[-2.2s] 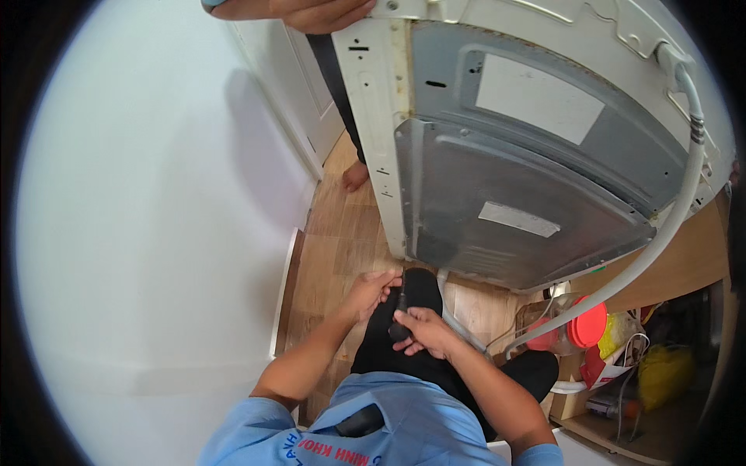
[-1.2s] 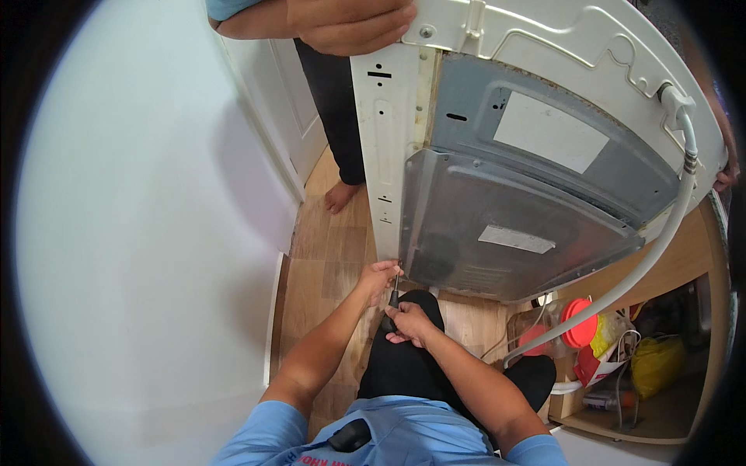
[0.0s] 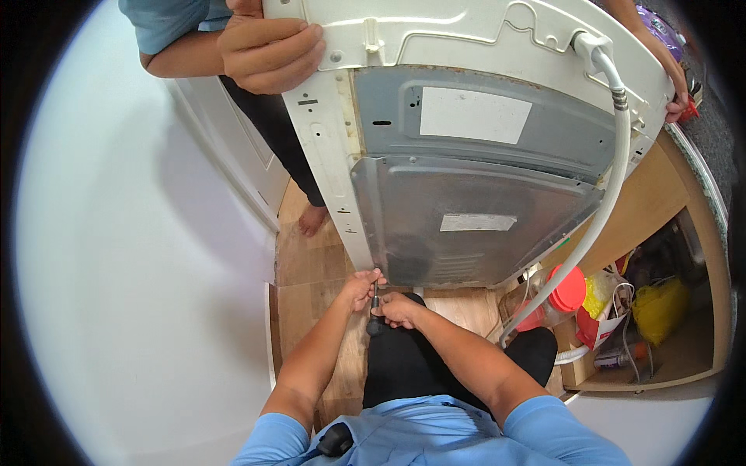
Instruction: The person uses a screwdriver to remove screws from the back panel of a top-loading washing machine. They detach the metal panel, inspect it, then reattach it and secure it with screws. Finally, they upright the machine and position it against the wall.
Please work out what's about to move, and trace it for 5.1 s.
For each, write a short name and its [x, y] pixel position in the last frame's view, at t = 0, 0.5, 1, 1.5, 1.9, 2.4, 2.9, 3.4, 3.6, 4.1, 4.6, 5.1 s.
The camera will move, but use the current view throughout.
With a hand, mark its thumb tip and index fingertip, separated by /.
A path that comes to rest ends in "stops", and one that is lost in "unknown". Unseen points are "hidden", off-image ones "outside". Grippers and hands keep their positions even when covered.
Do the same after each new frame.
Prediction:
black-handled screwdriver: [375, 311] [368, 306] [368, 308] [367, 309] [378, 310] [378, 310] [400, 335] [415, 265] [411, 258] [412, 251] [410, 253] [420, 245]
left hand: [381, 269]/[380, 275] [374, 267]/[374, 274] [369, 268]/[368, 274] [371, 274]/[368, 281] [382, 278]/[376, 282] [379, 267]/[382, 274] [379, 269]/[384, 271] [401, 204]/[424, 214] [404, 167]/[421, 171] [403, 167]/[418, 169] [400, 159]/[407, 176] [402, 162]/[420, 173]
right hand: [369, 309]/[371, 309] [358, 308]/[366, 310] [362, 309]/[364, 311] [355, 304]/[361, 299] [361, 312]/[381, 309] [364, 304]/[377, 307] [379, 313]/[396, 322] [413, 221]/[405, 246] [409, 212]/[398, 233] [428, 221]/[389, 218] [406, 205]/[398, 227] [440, 200]/[388, 216]

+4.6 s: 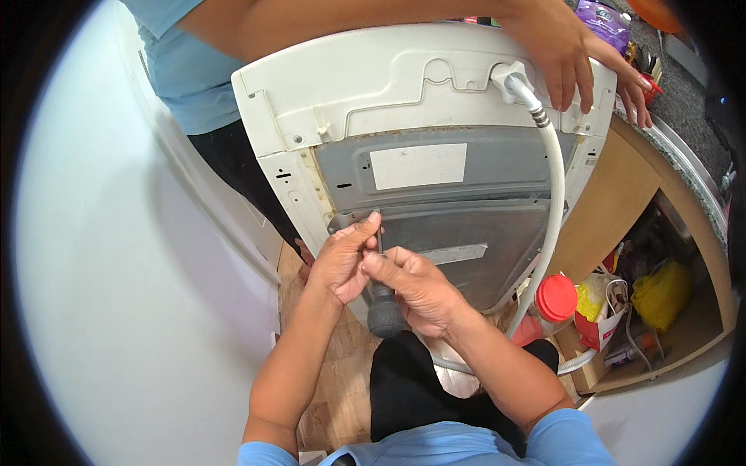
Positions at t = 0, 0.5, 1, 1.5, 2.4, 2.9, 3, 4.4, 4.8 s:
black-handled screwdriver: [382, 291] [389, 284] [374, 287] [384, 290] [403, 300] [433, 223] [429, 233] [455, 346] [459, 350]
grey metal back panel: [452, 252] [452, 252] [452, 252] [452, 252] [452, 252] [430, 263] [426, 273] [445, 314] [441, 314]
left hand: [369, 212]/[378, 226] [371, 215]/[389, 221] [367, 216]/[380, 226] [372, 209]/[386, 222] [375, 206]/[388, 220] [359, 224]/[372, 238] [354, 241]/[368, 256] [365, 333]/[384, 343] [361, 332]/[371, 345]
right hand: [373, 252]/[371, 271] [399, 244]/[360, 262] [378, 235]/[359, 251] [378, 234]/[369, 253] [381, 251]/[396, 271] [438, 237]/[444, 222] [440, 250]/[442, 237] [474, 337]/[457, 313] [469, 335]/[456, 314]

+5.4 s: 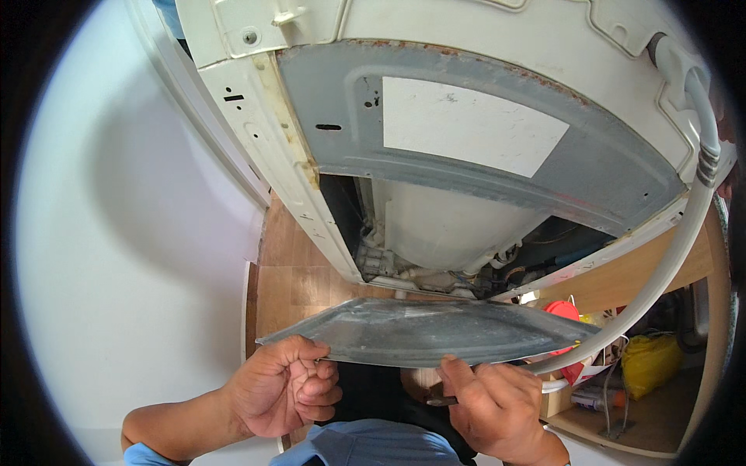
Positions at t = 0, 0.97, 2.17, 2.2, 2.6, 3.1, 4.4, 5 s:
black-handled screwdriver: [443, 401] hidden [497, 288] [497, 287] [547, 272] [599, 394] stops
grey metal back panel: [429, 331] [418, 309] [441, 295] [441, 293] [462, 279] [455, 355] [456, 360] [456, 362]
left hand: [320, 343]/[316, 372] [331, 357]/[335, 377] [338, 267]/[336, 272] [335, 266]/[333, 274] [348, 254]/[344, 259] [357, 367]/[371, 352] [371, 381]/[372, 362] [360, 376]/[369, 359]
right hand: [455, 388]/[449, 358] [483, 346]/[475, 318] [540, 321]/[531, 296] [534, 318]/[525, 293] [552, 295]/[562, 280] [567, 374]/[580, 344] [561, 393]/[579, 375] [559, 400]/[574, 372]

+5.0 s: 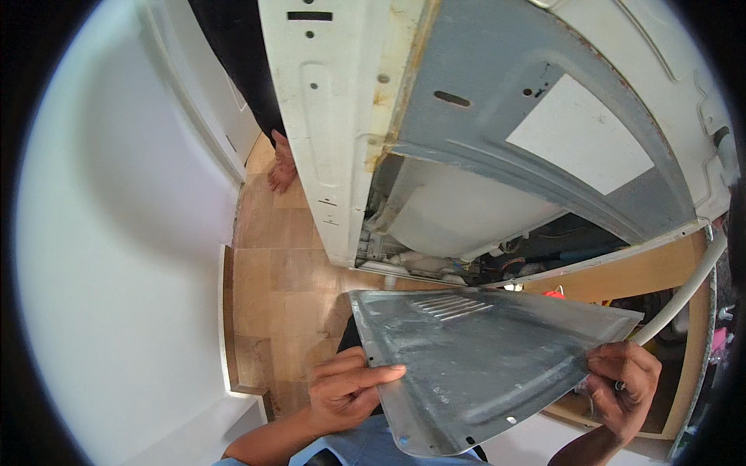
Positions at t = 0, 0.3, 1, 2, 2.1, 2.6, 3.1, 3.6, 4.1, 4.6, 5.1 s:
black-handled screwdriver: [620, 387] [619, 387] [616, 386] [615, 388] [614, 389] [614, 389] [616, 387] [618, 387] [616, 386] [605, 299] [535, 203]
grey metal back panel: [480, 359] [481, 357] [482, 355] [481, 357] [482, 357] [483, 358] [483, 358] [484, 358] [480, 357] [483, 280] [475, 260]
left hand: [383, 382]/[402, 366] [372, 378]/[400, 361] [378, 372]/[397, 359] [385, 372]/[392, 360] [384, 373]/[391, 360] [383, 374]/[388, 360] [383, 373]/[392, 360] [385, 373]/[394, 359] [385, 369]/[396, 354] [385, 264]/[361, 244] [344, 228]/[319, 217]
right hand: [587, 391]/[598, 366] [583, 388]/[596, 366] [582, 384]/[593, 367] [577, 384]/[591, 368] [575, 385]/[589, 368] [576, 384]/[590, 369] [579, 382]/[590, 366] [581, 387]/[594, 365] [583, 388]/[599, 366] [586, 297]/[604, 301] [538, 246]/[559, 238]

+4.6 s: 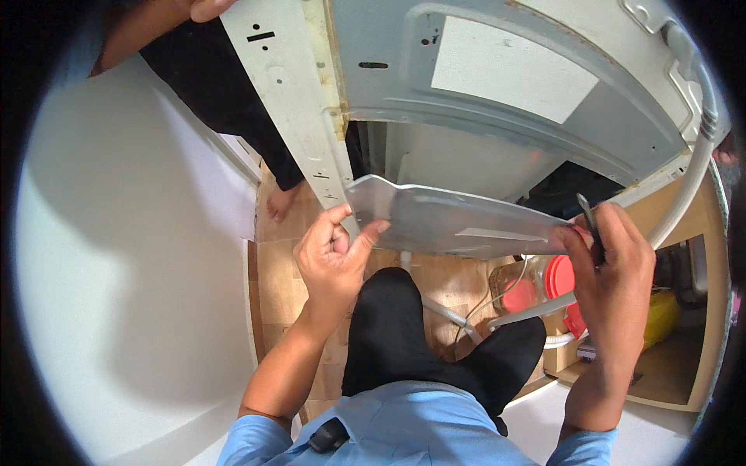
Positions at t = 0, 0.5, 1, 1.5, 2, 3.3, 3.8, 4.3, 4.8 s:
black-handled screwdriver: [593, 233] [495, 144] [555, 169] [520, 162] [570, 182] [503, 172] [544, 144] [529, 147] [561, 161]
grey metal back panel: [464, 225] [443, 204] [457, 205] [450, 208] [465, 211] [445, 201] [458, 190] [451, 190] [473, 187]
left hand: [378, 225]/[355, 209] [342, 199]/[320, 193] [362, 198]/[338, 190] [350, 204]/[334, 209] [370, 207]/[349, 218] [355, 200]/[325, 191] [371, 182]/[338, 177] [366, 185]/[330, 183] [370, 186]/[333, 186]
right hand: [573, 233]/[592, 235] [510, 185]/[528, 174] [549, 201]/[574, 193] [532, 195]/[553, 190] [562, 212]/[584, 205] [500, 190]/[515, 165] [546, 168]/[551, 143] [530, 172]/[540, 145] [539, 161]/[559, 138]

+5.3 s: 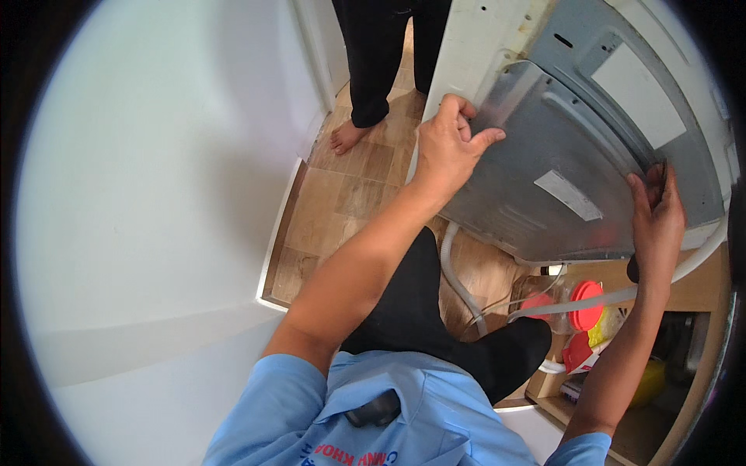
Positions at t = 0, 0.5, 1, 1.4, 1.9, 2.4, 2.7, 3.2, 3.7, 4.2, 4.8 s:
black-handled screwdriver: [653, 216] [651, 209] [650, 202] [646, 196] [637, 199] [589, 195] [580, 191] [565, 197] [554, 187] [604, 231] [623, 288]
grey metal back panel: [557, 189] [558, 191] [557, 183] [556, 185] [546, 190] [549, 190] [549, 190] [549, 190] [543, 181] stops
small metal screw: hidden hidden hidden hidden hidden hidden hidden [546, 181] [554, 143] [620, 184] [659, 220]
left hand: [502, 137]/[468, 119] [501, 141]/[467, 119] [495, 137]/[463, 121] [480, 148]/[462, 144] [530, 189]/[529, 186] [560, 153]/[559, 160] [564, 157]/[560, 167] [550, 165]/[541, 171] [535, 93]/[529, 128] [536, 103]/[542, 83] [587, 142]/[611, 137]
right hand: [637, 178]/[658, 163] [634, 183]/[650, 177] [634, 175]/[647, 180] [628, 177]/[639, 182] [620, 185]/[632, 188] [592, 212]/[590, 198] [582, 212]/[585, 197] [566, 222]/[569, 206] [559, 178]/[546, 173] [613, 229]/[601, 211] [652, 241]/[640, 239]

